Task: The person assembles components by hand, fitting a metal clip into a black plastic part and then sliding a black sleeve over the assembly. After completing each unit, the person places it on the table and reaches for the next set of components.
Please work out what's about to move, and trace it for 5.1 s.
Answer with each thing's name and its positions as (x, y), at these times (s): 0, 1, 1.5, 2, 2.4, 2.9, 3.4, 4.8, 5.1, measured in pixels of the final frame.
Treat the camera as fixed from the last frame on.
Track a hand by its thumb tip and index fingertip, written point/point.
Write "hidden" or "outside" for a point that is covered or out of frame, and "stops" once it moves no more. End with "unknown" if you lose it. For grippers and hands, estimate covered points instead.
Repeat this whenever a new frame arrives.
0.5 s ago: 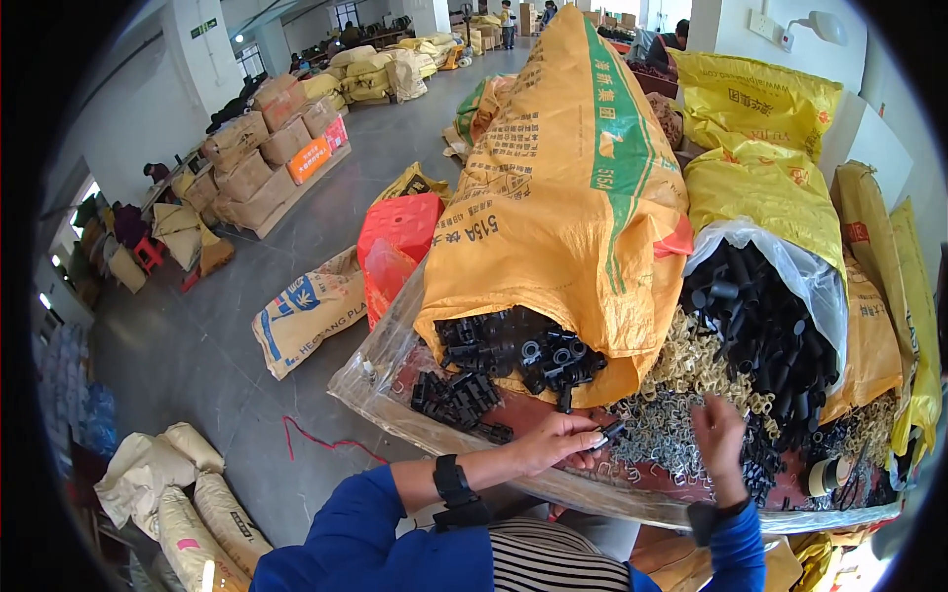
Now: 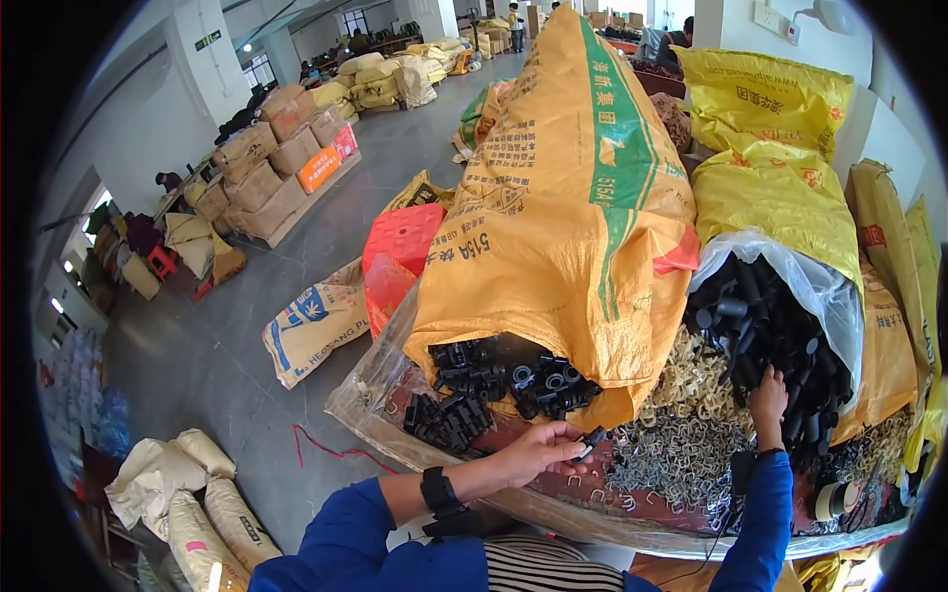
black plastic part with metal clip: (590, 441) (561, 458) (559, 447) (564, 472) (558, 493) (563, 493) hidden hidden hidden
black cylindrical sleeve: hidden (763, 462) (614, 480) (598, 479) (598, 506) (581, 502) (582, 503) (606, 532) (585, 543)
left hand: (580, 447)/(589, 441) (545, 459)/(561, 451) (542, 445)/(556, 439) (551, 467)/(563, 459) (547, 489)/(562, 480) (560, 490)/(569, 485) (571, 486)/(582, 474) (597, 527)/(613, 494) (606, 492)/(621, 453)
right hand: (764, 391)/(772, 366) (800, 454)/(768, 433) (642, 449)/(597, 461) (581, 489)/(587, 460) (577, 517)/(590, 482) (576, 513)/(581, 481) (562, 521)/(577, 474) (609, 542)/(600, 506) (577, 554)/(580, 520)

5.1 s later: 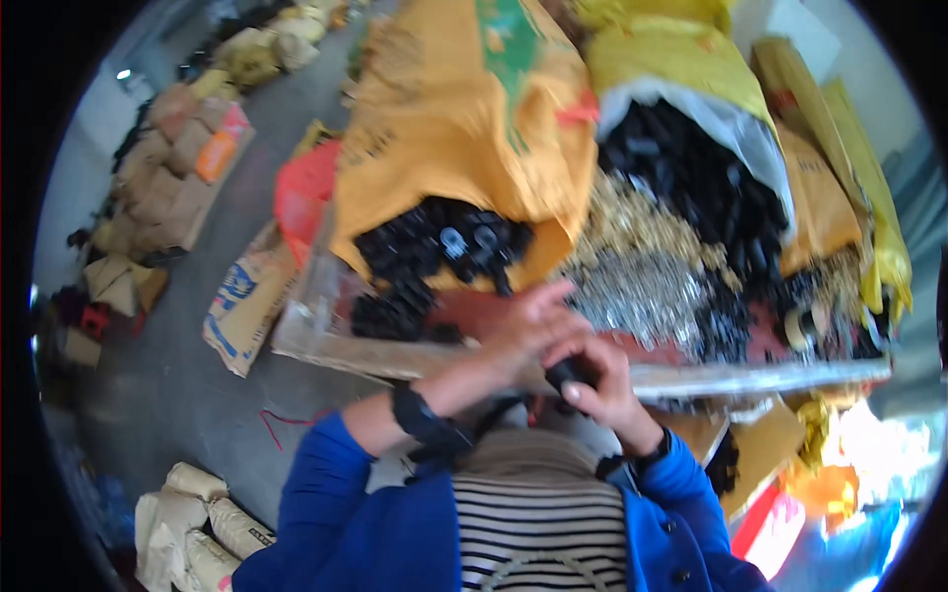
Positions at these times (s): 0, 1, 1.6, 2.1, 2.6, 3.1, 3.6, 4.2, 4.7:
black plastic part: hidden hidden hidden hidden hidden (503, 299) (538, 307) (561, 306) (570, 308)
left hand: (570, 318)/(572, 289) (517, 473)/(655, 345) outside/(628, 581) (531, 292)/(536, 272) (508, 304)/(510, 294) (509, 292)/(510, 297) (535, 315)/(540, 304) (578, 324)/(578, 313) (585, 316)/(580, 311)
right hand: (565, 391)/(555, 360) (690, 365)/(683, 358) (754, 461)/(757, 457) (761, 444)/(762, 444) (714, 358)/(718, 351) (618, 343)/(620, 340) (619, 336)/(623, 335) (613, 328)/(617, 332) (596, 317)/(593, 323)

